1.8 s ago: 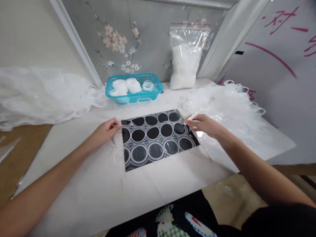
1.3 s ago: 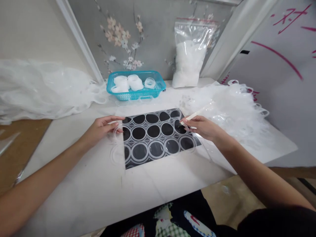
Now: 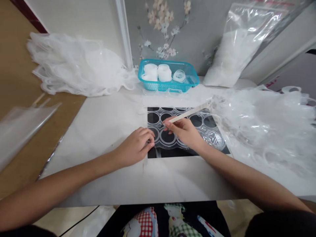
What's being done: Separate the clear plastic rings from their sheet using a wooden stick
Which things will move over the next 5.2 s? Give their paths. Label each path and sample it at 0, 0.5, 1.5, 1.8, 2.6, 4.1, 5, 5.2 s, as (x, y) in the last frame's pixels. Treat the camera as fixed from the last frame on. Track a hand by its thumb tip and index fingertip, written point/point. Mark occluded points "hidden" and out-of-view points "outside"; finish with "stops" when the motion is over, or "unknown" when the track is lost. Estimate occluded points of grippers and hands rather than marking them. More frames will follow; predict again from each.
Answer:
flat wooden stick: (189, 113) (175, 125) (196, 135) (197, 135) (226, 138) (220, 160) (249, 142) (235, 155)
bunch of clear plastic rings: hidden hidden (168, 137) (169, 138) (186, 137) (203, 136) (217, 135) (217, 135)
left hand: (153, 142)/(152, 146) (152, 160)/(154, 155) (163, 168)/(162, 155) (172, 171)/(171, 155) (178, 169)/(174, 155) (209, 169)/(204, 149) (221, 165)/(216, 148) (221, 167)/(218, 148)
right hand: (164, 122)/(163, 125) (156, 135)/(155, 138) (176, 140)/(172, 141) (175, 141)/(171, 143) (197, 134)/(192, 134) (206, 143)/(199, 142) (222, 141)/(215, 141) (220, 145)/(212, 143)

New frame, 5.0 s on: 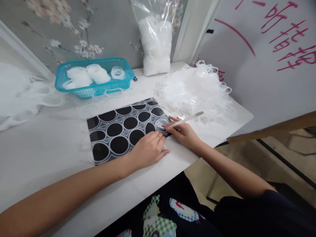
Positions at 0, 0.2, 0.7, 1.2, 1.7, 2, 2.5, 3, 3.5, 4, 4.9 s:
flat wooden stick: (184, 121) (180, 137) (206, 95) (184, 132) (116, 129) (107, 133) (110, 144) (132, 130) (123, 159) (145, 127) (166, 111)
clear plastic ring sheet: (126, 125) (127, 124) (128, 125) (127, 130) (120, 137) (120, 138) (123, 137) (124, 138) (125, 136) (127, 134) (123, 132)
bunch of clear plastic rings: (162, 125) (163, 125) (163, 128) (163, 132) (104, 146) (97, 152) (106, 148) (114, 144) (114, 143) (127, 136) (144, 126)
left hand: (171, 151)/(165, 137) (171, 153)/(167, 137) (171, 159)/(166, 138) (112, 178)/(109, 169) (107, 189)/(102, 169) (109, 188)/(103, 168) (113, 195)/(106, 167) (120, 183)/(115, 160) (123, 186)/(119, 160) (136, 171)/(131, 149) (140, 161)/(138, 147)
right hand: (167, 129)/(163, 131) (167, 133)/(162, 134) (187, 93)/(180, 93) (168, 135)/(164, 135) (99, 150)/(98, 151) (93, 154)/(93, 156) (100, 134)/(94, 139) (115, 149)/(114, 149) (118, 140)/(112, 144) (131, 141)/(130, 144) (148, 117)/(146, 120)

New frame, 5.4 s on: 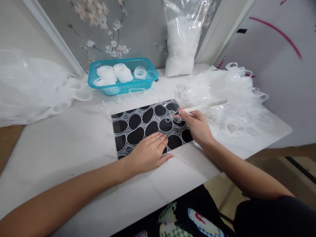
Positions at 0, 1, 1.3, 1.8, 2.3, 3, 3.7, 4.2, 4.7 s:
flat wooden stick: (204, 106) (193, 110) (185, 116) (183, 117) (182, 129) (202, 114) (241, 75) (190, 122) (188, 108)
clear plastic ring sheet: (148, 128) (146, 130) (146, 129) (145, 129) (146, 129) (147, 130) (149, 130) (150, 136) (150, 133)
bunch of clear plastic rings: (174, 117) (178, 120) (171, 127) (170, 128) (167, 129) (180, 120) (184, 118) (188, 116) hidden
left hand: (174, 156)/(168, 140) (163, 130)/(161, 129) (169, 151)/(167, 140) (169, 152)/(166, 139) (168, 152)/(166, 139) (181, 145)/(179, 132) (181, 152)/(179, 135) (154, 132)/(154, 119) (114, 142)/(116, 134)
right hand: (180, 112)/(176, 113) (186, 108)/(185, 109) (168, 123)/(167, 125) (166, 127)/(164, 129) (165, 133)/(161, 134) (181, 122)/(179, 125) (209, 84)/(205, 83) (193, 104)/(190, 106) (179, 115)/(178, 117)

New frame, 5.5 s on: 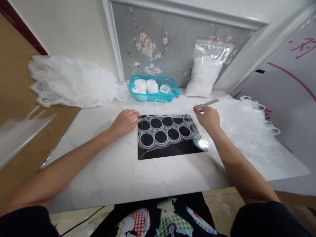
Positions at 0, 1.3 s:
flat wooden stick: (206, 105) (195, 102)
left hand: (140, 120)/(141, 117) (145, 160)/(143, 156)
right hand: (195, 109)/(194, 109) (174, 106)/(170, 108)

